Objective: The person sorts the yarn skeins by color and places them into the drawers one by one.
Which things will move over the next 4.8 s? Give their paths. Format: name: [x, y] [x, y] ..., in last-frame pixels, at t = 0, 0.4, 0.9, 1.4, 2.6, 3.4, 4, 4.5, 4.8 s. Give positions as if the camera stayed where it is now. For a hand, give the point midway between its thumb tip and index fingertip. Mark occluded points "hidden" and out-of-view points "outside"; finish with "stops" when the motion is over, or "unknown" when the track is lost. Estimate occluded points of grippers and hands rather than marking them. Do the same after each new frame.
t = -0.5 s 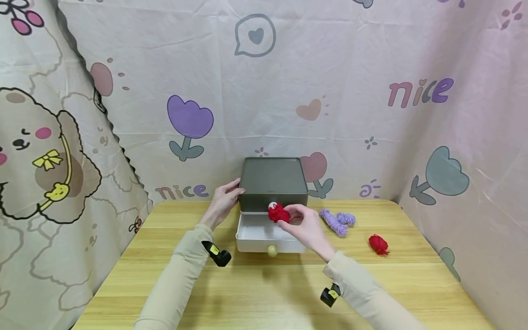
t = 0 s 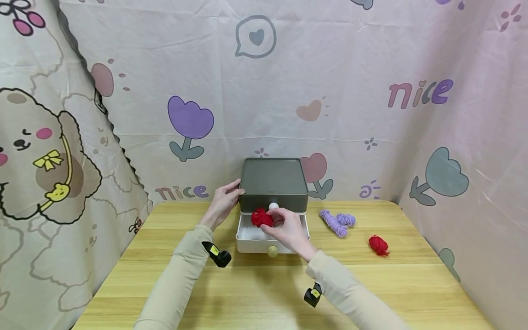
red yarn skein: [262, 218] [257, 226] [263, 235] stops
right hand: [258, 224] [254, 224] [257, 225] [266, 224] [342, 227] [378, 236] [381, 243] [377, 245] [376, 245]

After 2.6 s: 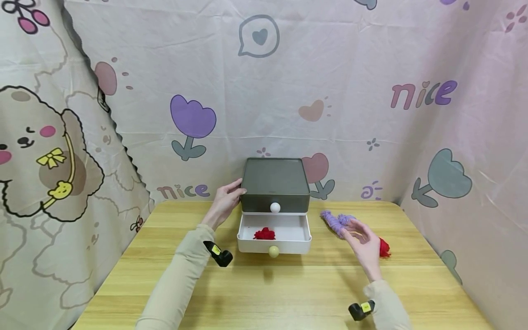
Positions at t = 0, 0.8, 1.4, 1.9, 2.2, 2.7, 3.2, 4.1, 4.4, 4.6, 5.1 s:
red yarn skein: [383, 247] [383, 247] [383, 247] [380, 245] [380, 244] [380, 245] [379, 244] [360, 234] [351, 230] [341, 227] [322, 222]
right hand: [343, 228] [380, 237] [383, 244] [378, 246] [377, 246] [377, 246] [376, 246] [356, 235] [346, 231] [336, 228] [316, 223]

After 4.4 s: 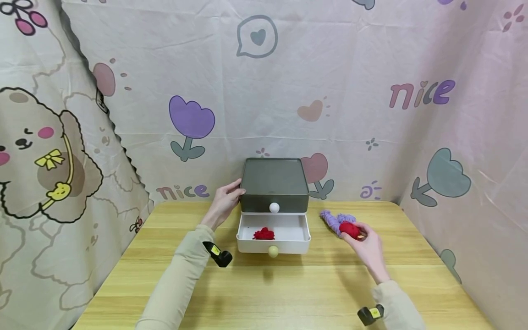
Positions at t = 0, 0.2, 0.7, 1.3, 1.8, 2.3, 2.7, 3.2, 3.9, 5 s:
red yarn skein: [350, 230] [340, 227] [322, 222] [304, 220] [297, 220] [292, 231] stops
right hand: [345, 230] [335, 228] [315, 223] [297, 222] [290, 222] [292, 223] [293, 225] [293, 236] [275, 257] [268, 257]

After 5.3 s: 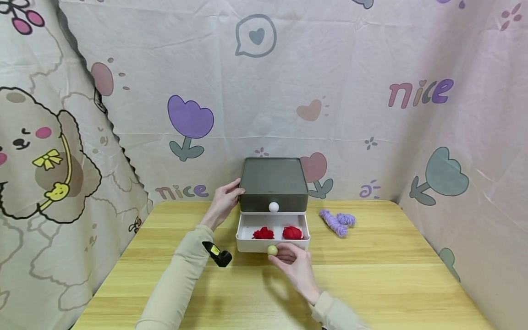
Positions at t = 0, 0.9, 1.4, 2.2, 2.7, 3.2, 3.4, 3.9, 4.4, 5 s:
white drawer with yellow knob: [272, 237] [273, 235] [274, 232] [273, 227] [273, 224] [273, 223] stops
right hand: [265, 256] [266, 254] [268, 251] [267, 242] [267, 237] [266, 232] [266, 231] stops

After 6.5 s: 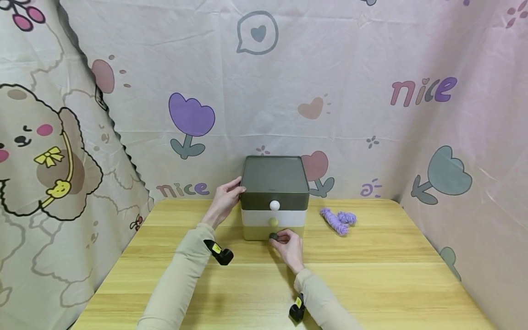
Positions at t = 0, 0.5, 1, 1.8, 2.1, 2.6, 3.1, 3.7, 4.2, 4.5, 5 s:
yellow drawer with gray knob: [273, 234] [273, 234] [272, 234] [273, 240] [273, 243] [274, 247] [272, 250] stops
right hand: [268, 241] [268, 241] [268, 242] [268, 252] [268, 256] [269, 264] [268, 272] [267, 274] [268, 273] [271, 274] [287, 264]

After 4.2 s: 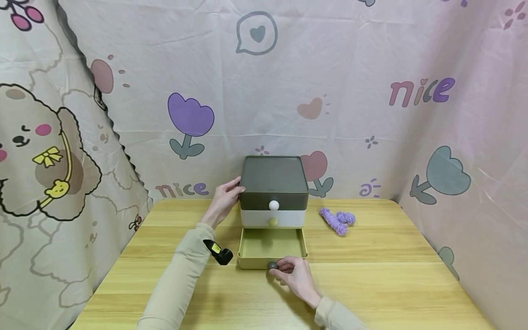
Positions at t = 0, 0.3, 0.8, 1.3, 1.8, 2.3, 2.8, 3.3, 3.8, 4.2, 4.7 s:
right hand: [267, 273] [271, 274] [286, 264] [308, 240] [325, 231] [335, 227] stops

